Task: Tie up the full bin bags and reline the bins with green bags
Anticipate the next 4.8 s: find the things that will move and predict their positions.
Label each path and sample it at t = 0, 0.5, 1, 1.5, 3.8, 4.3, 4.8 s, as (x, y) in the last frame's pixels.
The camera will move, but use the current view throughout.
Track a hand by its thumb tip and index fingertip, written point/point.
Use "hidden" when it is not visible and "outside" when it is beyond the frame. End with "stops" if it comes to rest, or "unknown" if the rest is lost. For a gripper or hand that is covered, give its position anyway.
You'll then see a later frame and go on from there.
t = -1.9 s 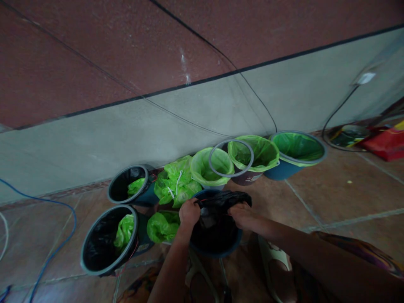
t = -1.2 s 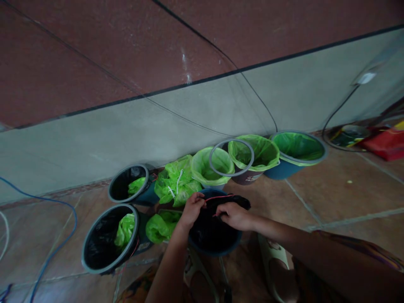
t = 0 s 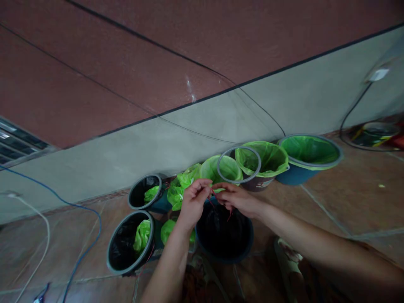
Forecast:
left hand: (212, 187)/(212, 185) (218, 191)/(225, 193) (224, 200)/(228, 204) (234, 205)/(235, 212) (224, 204)/(228, 197) (225, 200)/(226, 202) (219, 201)/(221, 205)
right hand: (214, 197)/(212, 191) (213, 191)/(218, 197) (225, 180)/(229, 183) (221, 181)/(226, 174) (229, 205)/(226, 207) (230, 201)/(227, 205) unknown

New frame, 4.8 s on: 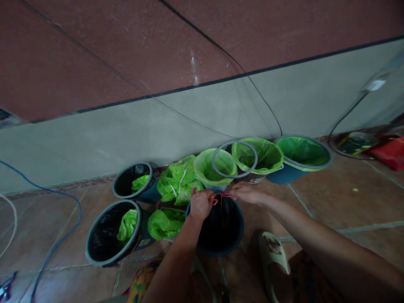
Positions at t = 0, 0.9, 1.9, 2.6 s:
left hand: (214, 195)/(215, 199) (229, 200)/(227, 201) (225, 199)/(221, 197) (219, 198)/(222, 197)

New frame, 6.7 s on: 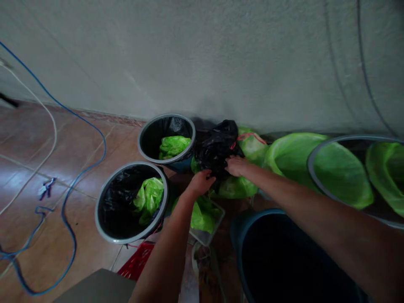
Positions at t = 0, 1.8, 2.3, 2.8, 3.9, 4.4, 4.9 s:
black bin bag with red drawstring: (217, 148) (226, 146) stops
green bin bag: (201, 214) hidden hidden outside outside hidden outside

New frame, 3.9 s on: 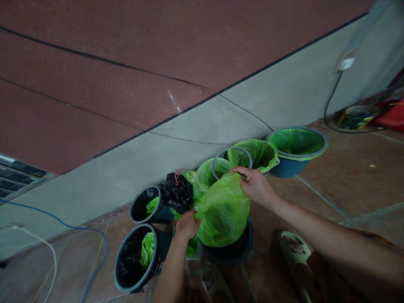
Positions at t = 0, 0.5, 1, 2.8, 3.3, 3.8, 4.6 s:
green bin bag: (223, 210) (231, 210) (224, 228) (191, 213) (196, 213) (212, 214) (197, 192)
left hand: (198, 219)/(198, 217) (227, 209)/(211, 183) (178, 192)/(180, 195) (178, 196)/(176, 195) (191, 200)/(189, 200) (182, 197)/(167, 190) (226, 202)/(219, 189)
right hand: (237, 180)/(227, 176) (229, 182)/(227, 189) (241, 189)/(237, 192) (222, 218)/(219, 214) (215, 185)/(216, 186) (227, 172)/(228, 174) (216, 182)/(218, 181)

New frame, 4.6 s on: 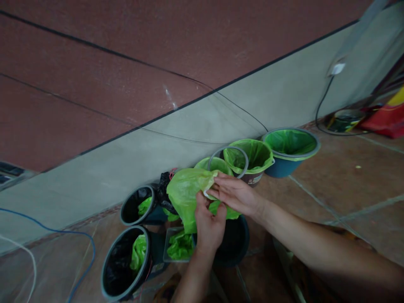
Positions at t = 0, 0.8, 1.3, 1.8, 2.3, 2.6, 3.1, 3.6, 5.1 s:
green bin bag: (193, 194) (212, 208) (208, 211) (221, 215) (227, 209) (251, 211) (266, 206) (238, 203) (255, 215)
left hand: (224, 203)/(216, 190) (176, 201)/(177, 196) (183, 199)/(184, 194) (167, 209)/(171, 205) (170, 204)/(173, 200) (200, 203)/(204, 198) (190, 204)/(195, 197) (175, 204)/(178, 198) (210, 205)/(212, 200)
right hand: (213, 183)/(215, 182) (223, 193)/(217, 169) (214, 197)/(215, 197) (238, 173)/(235, 175) (254, 171)/(245, 158) (211, 202)/(204, 196) (223, 185)/(214, 186) (253, 159)/(246, 156) (234, 174)/(227, 172)

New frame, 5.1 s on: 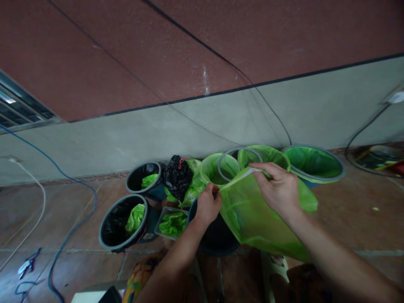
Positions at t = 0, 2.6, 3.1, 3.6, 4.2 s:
green bin bag: (262, 215) (215, 223) (214, 223) (213, 224) (208, 223)
left hand: (216, 194)/(219, 190) (206, 218)/(212, 219) unknown

